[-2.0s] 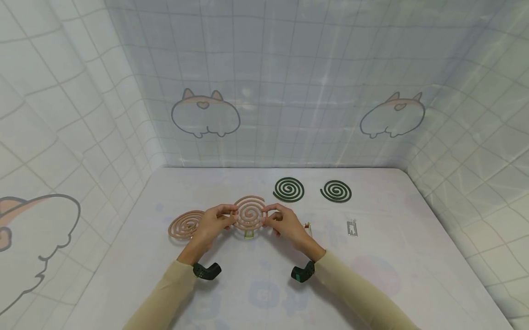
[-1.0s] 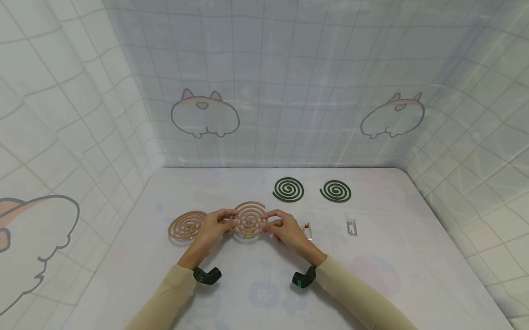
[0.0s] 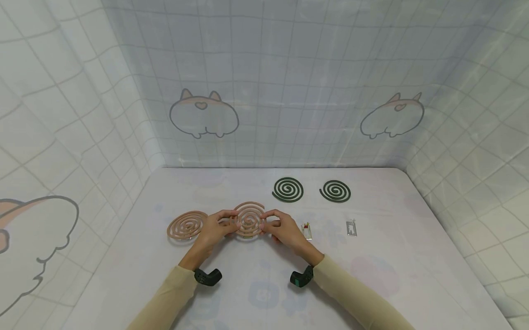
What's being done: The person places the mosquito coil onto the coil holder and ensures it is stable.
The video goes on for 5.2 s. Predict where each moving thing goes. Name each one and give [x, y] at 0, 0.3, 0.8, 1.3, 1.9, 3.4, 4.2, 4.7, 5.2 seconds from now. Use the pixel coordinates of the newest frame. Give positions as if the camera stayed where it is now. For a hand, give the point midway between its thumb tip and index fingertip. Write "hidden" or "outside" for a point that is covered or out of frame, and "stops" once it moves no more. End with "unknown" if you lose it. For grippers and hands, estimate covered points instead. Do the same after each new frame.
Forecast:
left hand: [231, 221] [232, 220] [232, 219] [232, 220] [232, 221] [228, 219] [227, 216] [226, 213] [232, 206]
right hand: [252, 223] [252, 223] [251, 224] [251, 225] [250, 224] [252, 223] [254, 222] [256, 220] [260, 214]

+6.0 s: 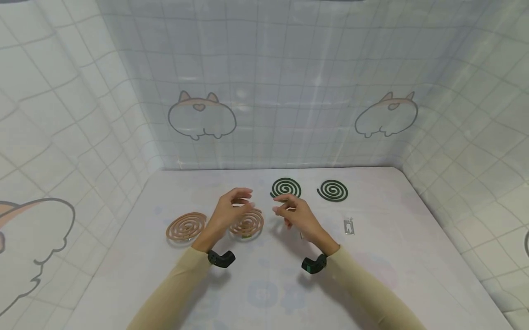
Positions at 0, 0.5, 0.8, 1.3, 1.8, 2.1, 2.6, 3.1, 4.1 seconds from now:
left hand: [244, 198] [257, 194] [264, 193] [276, 191] [283, 192] [284, 192] [280, 187] [274, 187] [273, 189]
right hand: [266, 206] [277, 198] [283, 195] [291, 192] [298, 190] [301, 191] [300, 188] [296, 187] [294, 187]

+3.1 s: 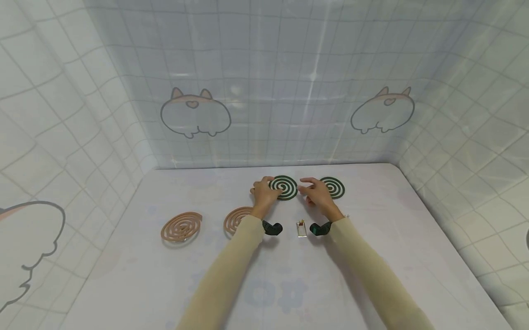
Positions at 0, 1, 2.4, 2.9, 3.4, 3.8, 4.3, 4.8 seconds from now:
green mosquito coil: [283, 188] [285, 185] [289, 181] [292, 182] [293, 184] [295, 185] [296, 188] [297, 191]
left hand: [271, 185] [270, 187] [273, 181] [277, 182] [279, 183] [281, 183] [282, 187] [284, 191]
right hand: [292, 185] [290, 185] [295, 180] [298, 180] [300, 181] [301, 182] [303, 187] [305, 190]

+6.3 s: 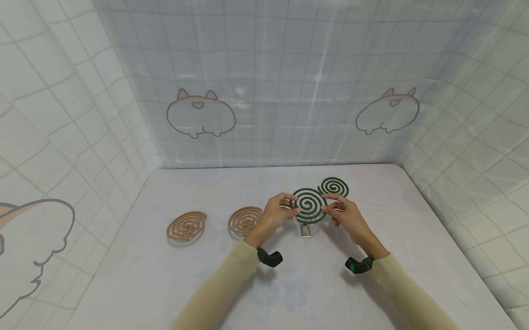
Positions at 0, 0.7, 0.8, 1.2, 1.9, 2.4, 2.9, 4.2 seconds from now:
green mosquito coil: [308, 205] [307, 211] [307, 212] [308, 217] [308, 221] stops
left hand: [293, 206] [292, 213] [292, 214] [292, 218] [293, 221] stops
right hand: [316, 202] [316, 209] [315, 210] [316, 214] [316, 219] stops

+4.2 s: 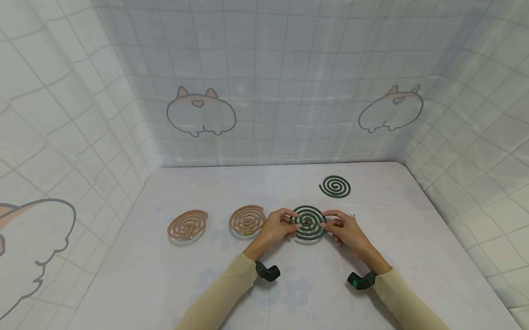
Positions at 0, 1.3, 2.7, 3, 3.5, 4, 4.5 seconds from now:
left hand: [293, 223] [291, 222] [289, 222] [289, 219] [297, 209] [304, 195] [313, 187]
right hand: [315, 221] [316, 222] [318, 221] [320, 220] [325, 214] [333, 207] [339, 198]

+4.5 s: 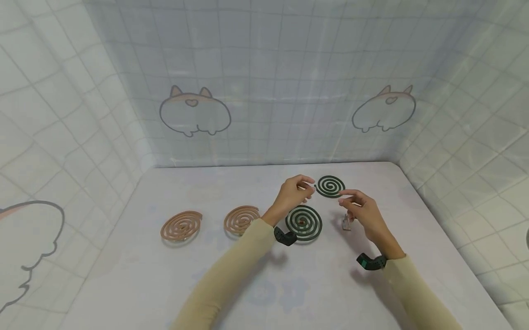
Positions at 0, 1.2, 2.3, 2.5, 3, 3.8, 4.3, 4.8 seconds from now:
left hand: [309, 187] [316, 183] [316, 183] [317, 184] [318, 184] [316, 184] [317, 183] [321, 187]
right hand: [334, 198] [345, 185] [341, 188] [340, 188] [339, 188] [339, 185] [343, 184] [345, 185]

